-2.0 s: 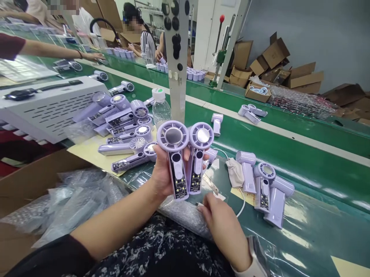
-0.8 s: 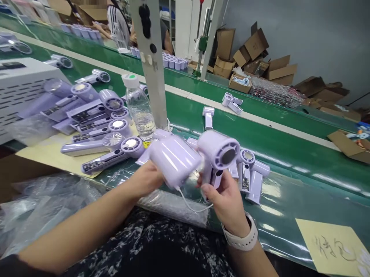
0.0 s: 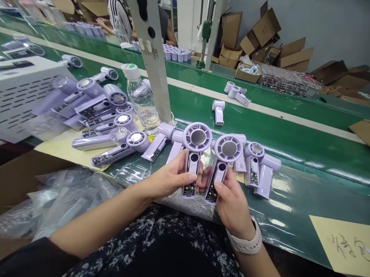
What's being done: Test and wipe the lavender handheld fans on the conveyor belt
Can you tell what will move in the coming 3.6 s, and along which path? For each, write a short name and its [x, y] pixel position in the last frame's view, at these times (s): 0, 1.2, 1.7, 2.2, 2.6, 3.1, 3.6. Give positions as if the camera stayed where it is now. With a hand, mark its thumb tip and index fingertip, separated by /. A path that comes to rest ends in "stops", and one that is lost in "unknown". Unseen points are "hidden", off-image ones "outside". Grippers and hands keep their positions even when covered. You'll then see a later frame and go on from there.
lavender handheld fan: [194, 156] [189, 154] [197, 163] [203, 165] [195, 171] [203, 176] [203, 174]
lavender handheld fan: [223, 164] [223, 166] [227, 174] [236, 178] [231, 192] [234, 183] [230, 182]
left hand: [200, 176]/[200, 168] [195, 166]/[196, 160] [196, 157]/[196, 155] [201, 172]/[205, 162] [198, 167]/[210, 175] [200, 182]/[205, 160] [201, 181]/[201, 161]
right hand: [214, 179]/[211, 166] [218, 173]/[210, 169] [238, 170]/[219, 172] [247, 177]/[231, 175] [243, 176]/[217, 183] [246, 176]/[242, 160] [239, 174]/[236, 159]

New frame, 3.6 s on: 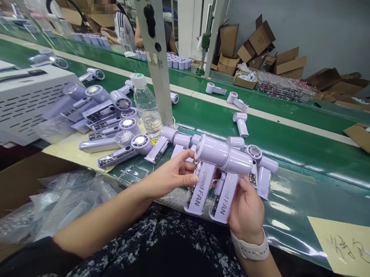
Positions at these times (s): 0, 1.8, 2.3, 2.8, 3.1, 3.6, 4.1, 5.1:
lavender handheld fan: [205, 172] [283, 178] [312, 183] [352, 190] stops
lavender handheld fan: [230, 182] [310, 197] hidden hidden hidden hidden hidden hidden
lavender handheld fan: [180, 145] [180, 145] [180, 145] [180, 145] [174, 141] [156, 136] [156, 129] [163, 130]
lavender handheld fan: [241, 124] [241, 124] [241, 124] [262, 106] hidden [177, 156] [165, 145] [166, 146]
white charging cable: hidden [219, 195] [219, 195] [219, 195] [219, 195] [218, 189] [217, 183] [212, 180]
right hand: [238, 174]/[235, 160] [280, 192]/[306, 162] [336, 170]/[349, 168] [251, 135]/[253, 135] [251, 127]/[247, 125] [198, 174]/[191, 159] [180, 188]/[178, 193] [189, 183]/[181, 192]

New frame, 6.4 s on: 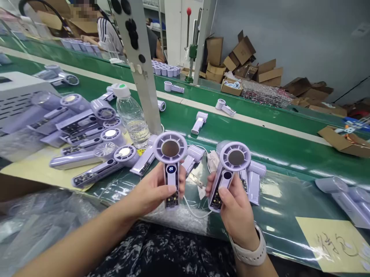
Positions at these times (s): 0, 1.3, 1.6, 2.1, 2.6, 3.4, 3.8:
lavender handheld fan: [229, 173] [224, 181] [220, 179] [224, 179] [229, 199] [234, 189] [232, 193]
lavender handheld fan: [171, 165] [179, 171] [182, 168] [182, 171] [195, 186] [201, 185] [205, 187]
left hand: [178, 185]/[183, 166] [184, 187]/[186, 181] [187, 179]/[188, 174] [191, 182]/[186, 170] [190, 179]/[193, 173] [197, 200]/[208, 171] [200, 198]/[204, 172]
right hand: [219, 184]/[217, 171] [220, 187]/[214, 181] [221, 184]/[213, 178] [226, 184]/[218, 180] [237, 189]/[222, 184] [246, 184]/[235, 174] [236, 182]/[234, 169]

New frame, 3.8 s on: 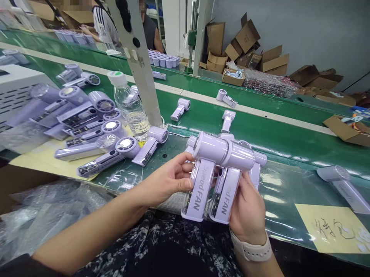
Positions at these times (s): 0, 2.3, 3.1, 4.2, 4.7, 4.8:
lavender handheld fan: [231, 180] [286, 203] [240, 197] [334, 182] hidden hidden
lavender handheld fan: [203, 173] [148, 171] [195, 192] [320, 185] hidden hidden
lavender handheld fan: [228, 120] [228, 120] [228, 120] [228, 120] [252, 105] [238, 99]
left hand: [198, 182]/[203, 160] [190, 142]/[191, 101] [192, 191]/[199, 179] [166, 175]/[177, 164] [172, 166]/[176, 152] [169, 162]/[174, 154]
right hand: [235, 169]/[233, 158] [260, 187]/[276, 164] [224, 197]/[244, 179] [311, 180]/[333, 176] [256, 135]/[259, 134] [233, 125]/[236, 124]

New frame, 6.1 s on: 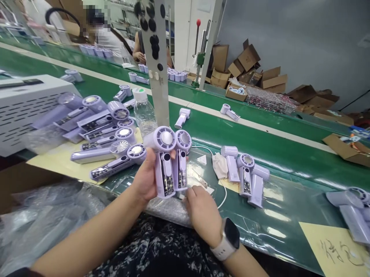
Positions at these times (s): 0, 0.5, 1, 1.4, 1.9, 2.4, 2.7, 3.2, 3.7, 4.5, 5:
lavender handheld fan: [164, 158] [177, 153] [178, 158] [168, 157] [168, 163] [175, 154] [182, 162] [186, 166] [185, 168] [188, 168] [191, 175]
lavender handheld fan: [182, 157] [191, 151] [191, 153] [184, 153] [184, 155] [217, 166] [225, 173] [220, 176] [221, 179] [224, 182] [224, 185]
white charging cable: [223, 199] [211, 185] [210, 185] [209, 185] [212, 185] [199, 216] stops
left hand: [151, 148]/[173, 156] [153, 144]/[182, 159] [154, 153]/[186, 163] [144, 141]/[174, 160] [142, 158]/[180, 166] [177, 164]/[185, 162] [192, 184]/[195, 164] [194, 188]/[198, 172] [194, 187]/[196, 171] [195, 180]/[194, 174] [198, 177]/[194, 170]
right hand: [186, 201]/[183, 205] [182, 199]/[182, 213] [188, 192]/[182, 208] [187, 195]/[181, 207] [192, 189]/[186, 206] [202, 184]/[206, 167] [216, 187]/[214, 176] [214, 188]/[211, 179] [216, 191]/[211, 182] [220, 188]/[214, 185] [232, 182]/[214, 183]

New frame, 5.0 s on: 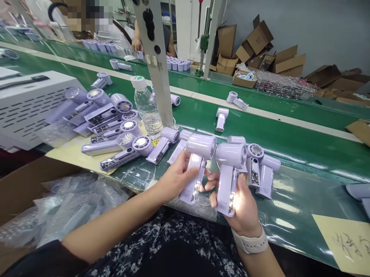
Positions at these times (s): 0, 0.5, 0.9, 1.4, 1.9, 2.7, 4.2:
lavender handheld fan: [195, 165] [202, 172] [189, 176] [97, 199] [90, 159] [118, 162] [181, 188]
lavender handheld fan: [229, 175] [232, 183] [218, 173] [132, 189] [127, 152] [144, 157] [199, 188]
clear plastic bottle: [148, 109] [148, 109] [148, 109] [148, 109] [188, 170] [203, 174] [139, 104]
white wiping cloth: [221, 153] [221, 153] [221, 153] [221, 153] [221, 153] [221, 153] [219, 166]
left hand: [202, 167]/[198, 160] [197, 172]/[200, 163] [185, 163]/[202, 172] [91, 174]/[113, 194] [72, 144]/[106, 141] [106, 148]/[130, 155] [176, 170]/[190, 194]
right hand: [238, 172]/[219, 173] [243, 177]/[230, 179] [226, 174]/[216, 175] [139, 122]/[154, 101] [212, 144]/[195, 150] [220, 155]/[206, 160] [217, 163]/[217, 148]

